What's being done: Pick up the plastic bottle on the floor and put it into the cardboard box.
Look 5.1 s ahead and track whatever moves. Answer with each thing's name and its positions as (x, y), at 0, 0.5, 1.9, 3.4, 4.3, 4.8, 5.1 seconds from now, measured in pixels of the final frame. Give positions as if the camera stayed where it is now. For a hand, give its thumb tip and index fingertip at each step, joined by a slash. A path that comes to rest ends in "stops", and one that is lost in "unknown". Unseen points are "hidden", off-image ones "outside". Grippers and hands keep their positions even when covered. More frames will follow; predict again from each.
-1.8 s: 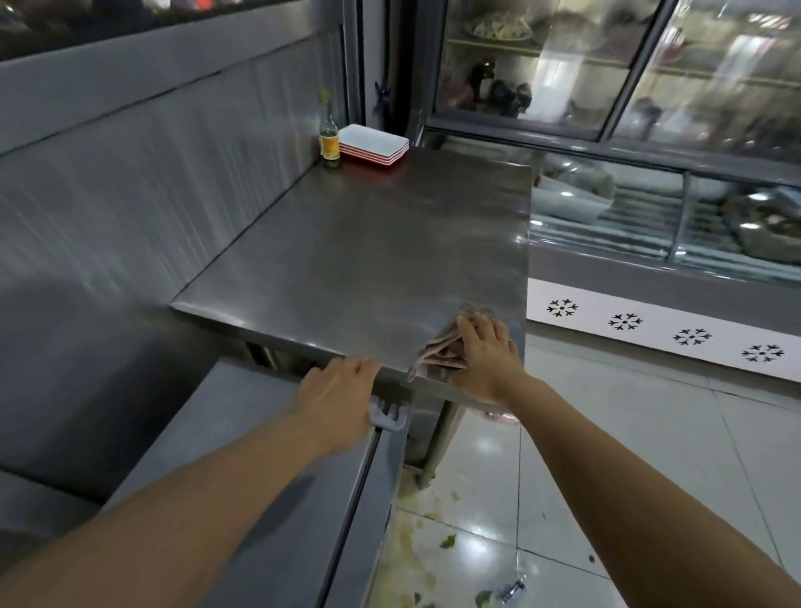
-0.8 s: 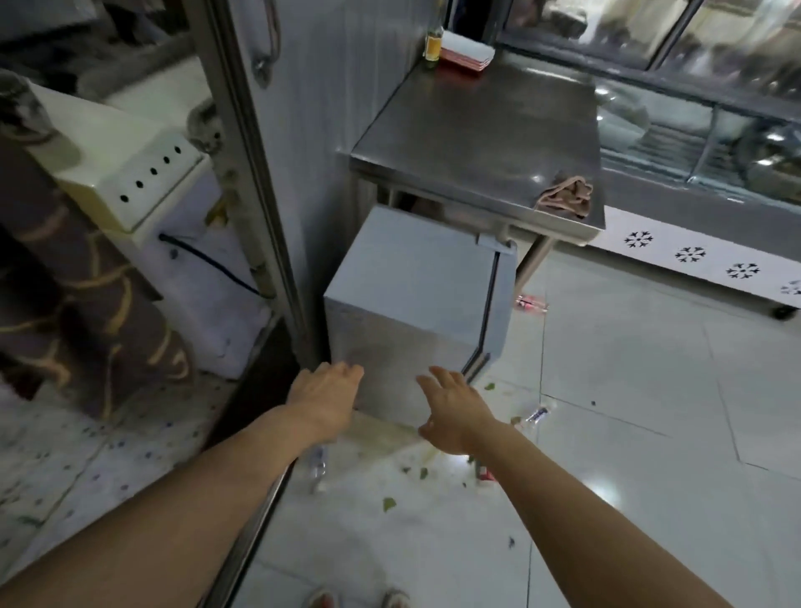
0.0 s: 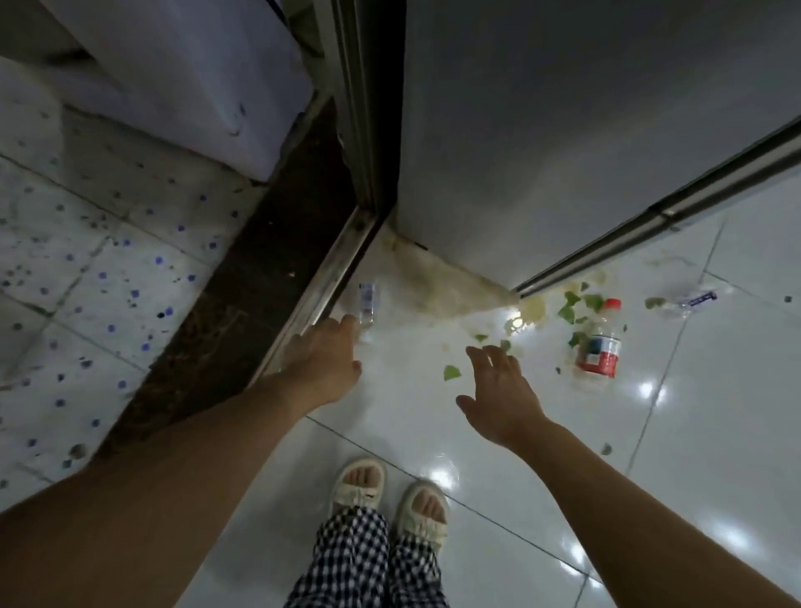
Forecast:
clear bottle with blue label and white cap: (367, 305) (367, 305) (555, 365) outside (685, 268) (693, 279) (690, 278)
water bottle with red label and red cap: (601, 347) (601, 347) (601, 347) outside (716, 303) (714, 309) (707, 315)
left hand: (361, 356)/(356, 317) (373, 328)/(357, 298) (540, 381)/(523, 351) outside/(789, 297) (698, 281)/(683, 261) (717, 291)/(703, 260) outside
right hand: (457, 393)/(471, 342) (429, 363)/(440, 332) (595, 400)/(623, 383) outside (732, 314)/(743, 321) (746, 327)/(754, 322) outside

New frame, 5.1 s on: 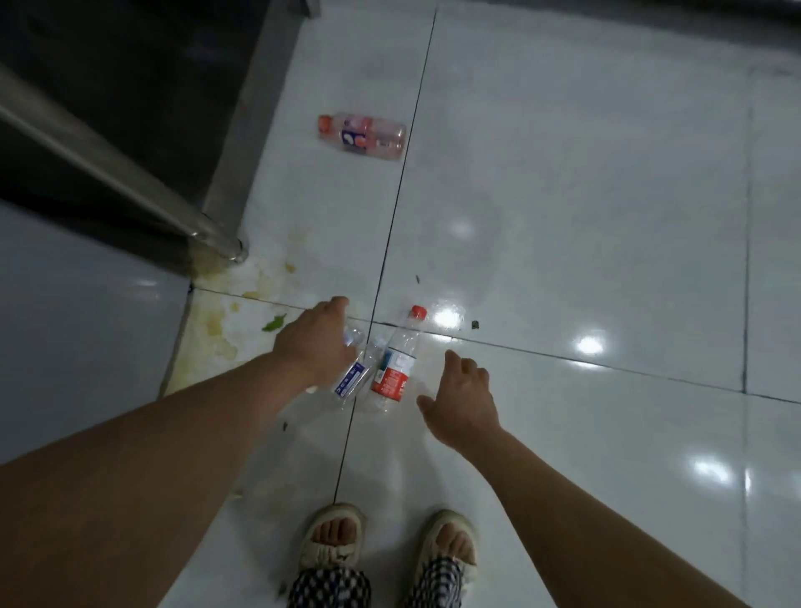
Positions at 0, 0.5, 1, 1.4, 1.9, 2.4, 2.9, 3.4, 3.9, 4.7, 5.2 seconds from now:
clear bottle with blue label and white cap: (352, 338) (352, 338) (352, 338) (352, 338) (352, 338) (352, 338) (352, 338) (352, 338) (352, 338) (329, 331) (310, 319)
pink drink bottle: (364, 135) (364, 135) (364, 135) (364, 135) (364, 135) (364, 135) (333, 185) (325, 268) (311, 286) (306, 265) (280, 240)
left hand: (355, 341)/(345, 294) (546, 83)/outside outside (345, 10)/(304, 5) (377, 160)/(345, 160) (376, 213)/(348, 213) (367, 252)/(328, 262) (364, 340)/(330, 344) (338, 348)/(317, 333) (335, 335)/(303, 326) (333, 310)/(280, 336)
right hand: (420, 390)/(448, 349) (708, 161)/(711, 63) outside outside (398, 112)/(382, 90) (381, 156)/(372, 120) (366, 196)/(336, 164) (361, 271)/(322, 245) (342, 288)/(306, 266) (336, 266)/(298, 244) (324, 232)/(265, 208)

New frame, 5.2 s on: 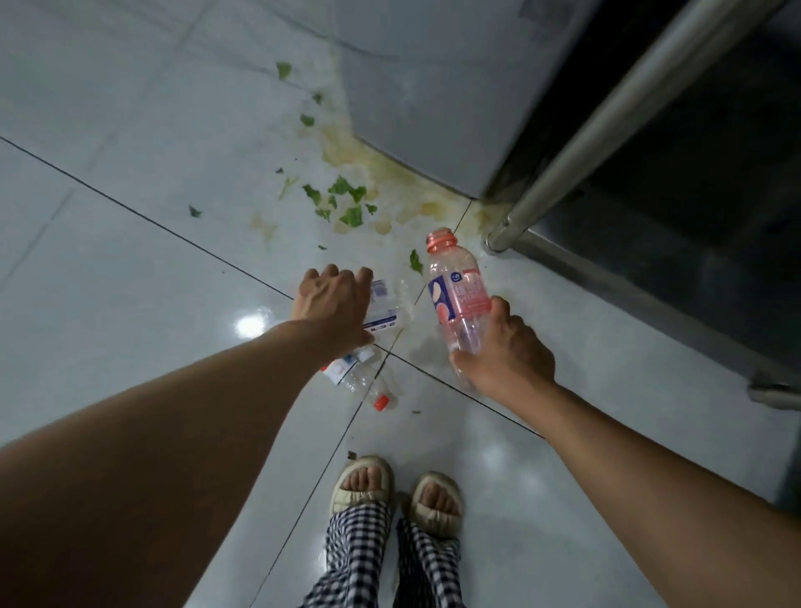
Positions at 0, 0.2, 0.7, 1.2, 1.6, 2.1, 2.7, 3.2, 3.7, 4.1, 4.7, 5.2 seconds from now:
clear bottle with blue label and white cap: (373, 306) (363, 288) hidden hidden hidden hidden hidden hidden hidden hidden hidden hidden
pink drink bottle: (458, 298) (481, 284) hidden hidden hidden hidden hidden hidden hidden hidden hidden hidden
left hand: (374, 330)/(364, 275) (369, 321)/(348, 243) unknown
right hand: (450, 345)/(493, 294) (466, 343)/(523, 271) (628, 489)/outside unknown

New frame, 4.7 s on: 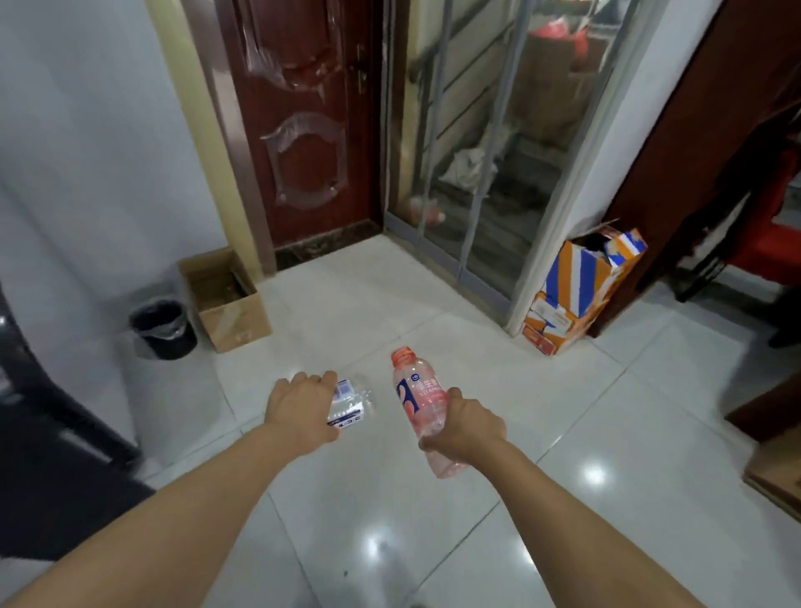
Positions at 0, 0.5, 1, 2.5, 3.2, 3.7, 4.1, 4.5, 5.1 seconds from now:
clear bottle with blue label and white cap: (342, 402) (340, 286) (322, 213) (204, 219) (223, 298) (228, 319) (233, 323) stops
pink drink bottle: (423, 404) (399, 265) (364, 191) (201, 175) (211, 264) (216, 293) (211, 280) (211, 280) hidden
left hand: (338, 421)/(329, 382) (347, 287)/(332, 265) (330, 206)/(315, 190) (210, 196)/(192, 201) (223, 279)/(212, 287) (229, 305)/(216, 313) (219, 293)/(205, 298) (185, 257)/(171, 259) (190, 204)/(172, 210)
right hand: (419, 438)/(446, 400) (401, 287)/(414, 263) (366, 208)/(373, 190) (211, 174)/(203, 173) (223, 265)/(218, 263) (227, 293)/(219, 291) (223, 278)/(211, 279) (198, 242)/(186, 245) (200, 194)/(180, 198)

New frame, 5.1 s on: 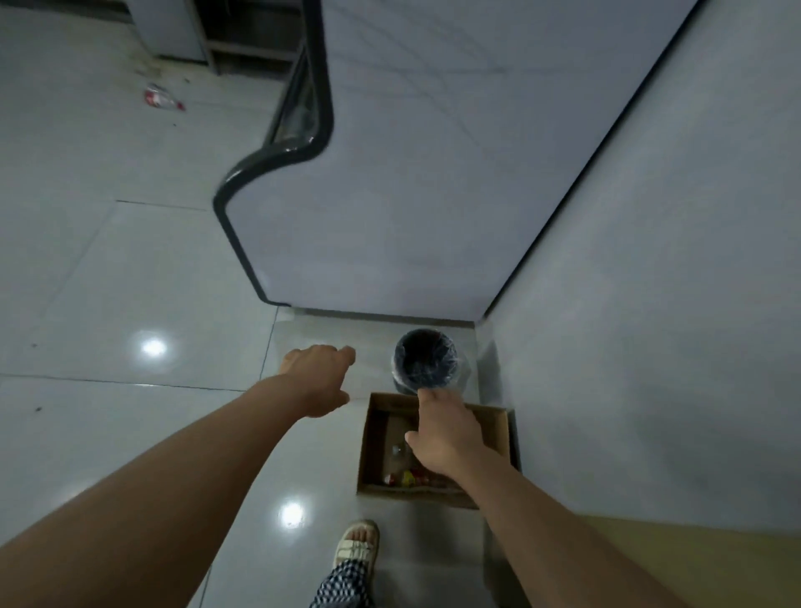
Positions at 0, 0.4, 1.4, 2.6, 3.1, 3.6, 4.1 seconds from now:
left hand: (349, 387)/(350, 348) (182, 487)/(175, 428) outside outside outside outside outside
right hand: (404, 427)/(419, 385) (310, 462)/(318, 410) outside outside outside outside outside

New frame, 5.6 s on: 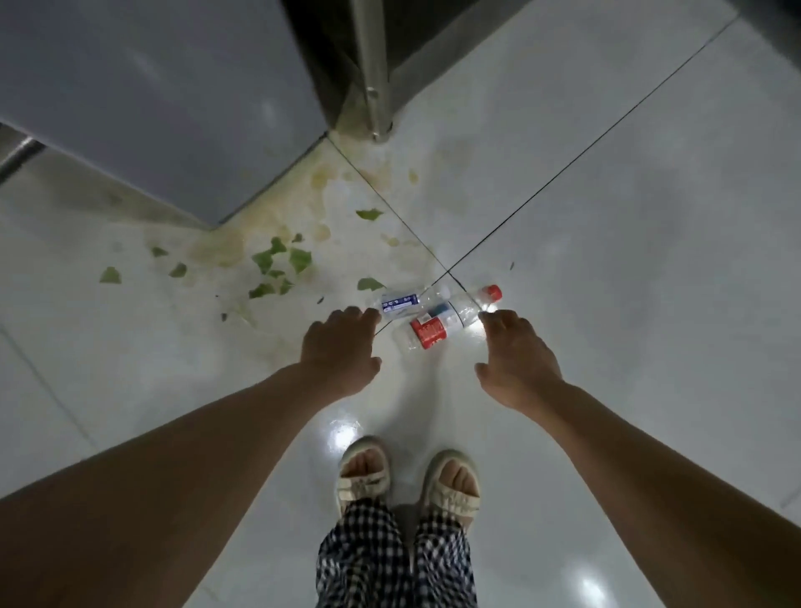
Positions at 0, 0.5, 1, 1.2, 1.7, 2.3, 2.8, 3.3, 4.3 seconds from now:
clear bottle with blue label and white cap: (403, 303) (403, 303) (397, 303) (400, 292) (518, 34) hidden hidden hidden hidden
water bottle with red label and red cap: (443, 322) (443, 322) (455, 339) (477, 332) outside hidden hidden hidden hidden
left hand: (382, 350)/(374, 308) (395, 319)/(395, 284) (393, 321)/(379, 290) (395, 313)/(378, 283) (509, 126)/outside unknown
right hand: (481, 359)/(485, 310) (454, 336)/(452, 292) (461, 352)/(464, 313) (482, 351)/(492, 310) outside unknown

